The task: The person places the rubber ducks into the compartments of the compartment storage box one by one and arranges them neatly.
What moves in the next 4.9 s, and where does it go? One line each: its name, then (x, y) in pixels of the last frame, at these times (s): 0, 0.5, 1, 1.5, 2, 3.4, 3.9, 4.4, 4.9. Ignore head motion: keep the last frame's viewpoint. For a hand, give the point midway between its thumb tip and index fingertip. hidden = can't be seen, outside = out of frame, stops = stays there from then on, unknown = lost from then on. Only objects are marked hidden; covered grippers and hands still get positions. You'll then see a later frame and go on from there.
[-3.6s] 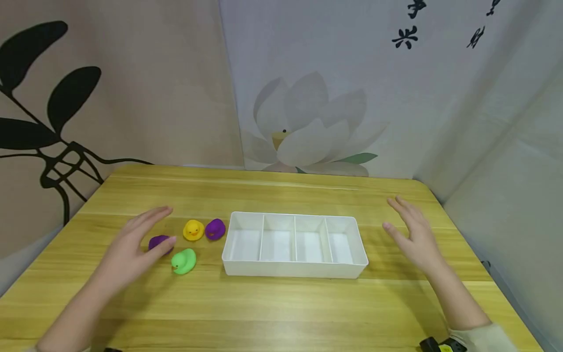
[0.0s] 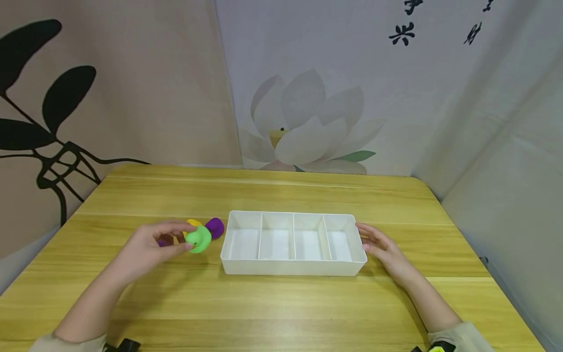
green rubber duck: (199, 240) (220, 230) (251, 230) (277, 229) (303, 229) (341, 237) (340, 242) (340, 245) (340, 247)
left hand: (190, 238) (214, 229) (244, 230) (271, 228) (301, 228) (340, 235) (339, 239) (340, 243) (340, 244)

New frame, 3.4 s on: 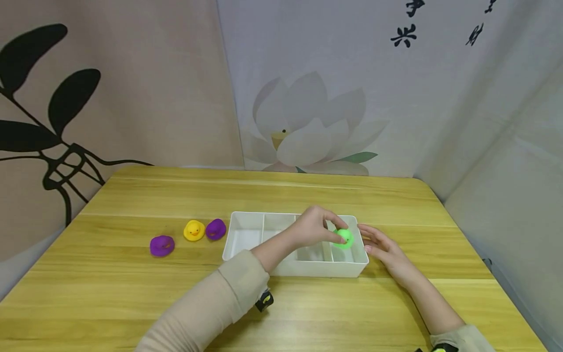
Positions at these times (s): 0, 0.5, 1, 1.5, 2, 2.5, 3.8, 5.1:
left hand: (342, 237) (340, 240) (342, 244) (342, 246) (341, 245) (339, 237) (280, 229) (183, 230)

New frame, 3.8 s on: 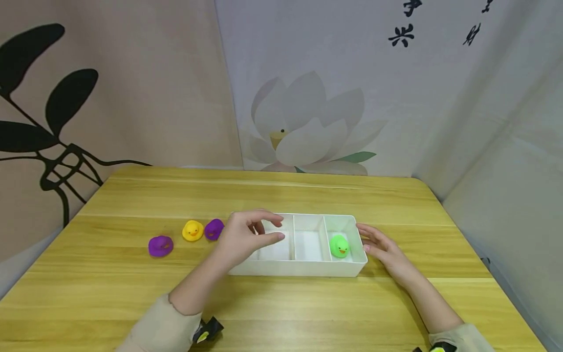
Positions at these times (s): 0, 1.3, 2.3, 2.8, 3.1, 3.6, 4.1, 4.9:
purple rubber duck: (160, 246) (160, 246) (160, 246) (162, 246) (162, 247) (163, 243) (166, 236) (195, 233)
left hand: (279, 229) (182, 230) (157, 235) (159, 240) (159, 240) (158, 236) (161, 232) (191, 230)

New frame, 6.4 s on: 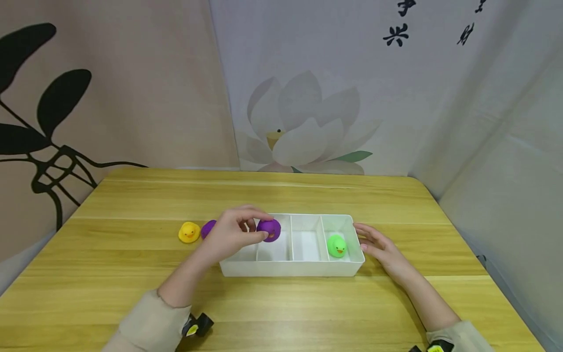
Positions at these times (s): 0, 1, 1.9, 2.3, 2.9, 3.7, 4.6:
purple rubber duck: (268, 230) (301, 233) (304, 242) stops
left hand: (265, 229) (299, 233) (302, 241) (302, 244) (302, 245) (299, 234) (257, 225)

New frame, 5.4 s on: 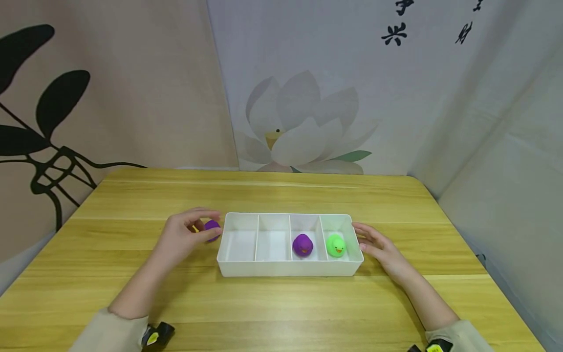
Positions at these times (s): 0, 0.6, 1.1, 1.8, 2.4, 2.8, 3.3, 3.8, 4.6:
yellow rubber duck: (194, 230) (194, 230) (194, 230) (189, 232) (188, 226) (190, 221) (205, 218) (231, 221) (263, 229)
left hand: (217, 222) (195, 219) (186, 221) (184, 228) (183, 223) (185, 218) (200, 215) (226, 220) (260, 226)

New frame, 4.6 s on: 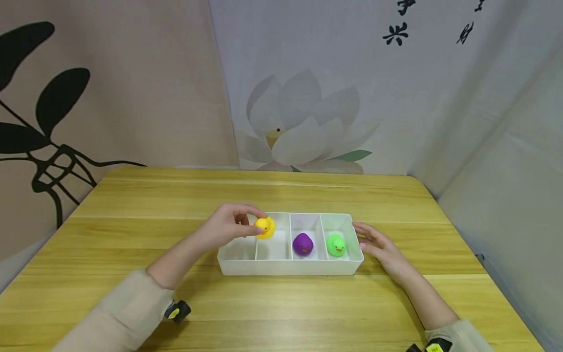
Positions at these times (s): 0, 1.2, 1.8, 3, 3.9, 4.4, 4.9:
yellow rubber duck: (264, 228) (273, 242) stops
left hand: (260, 225) (270, 240) (271, 243) (259, 232) (212, 220) (202, 220) (201, 224)

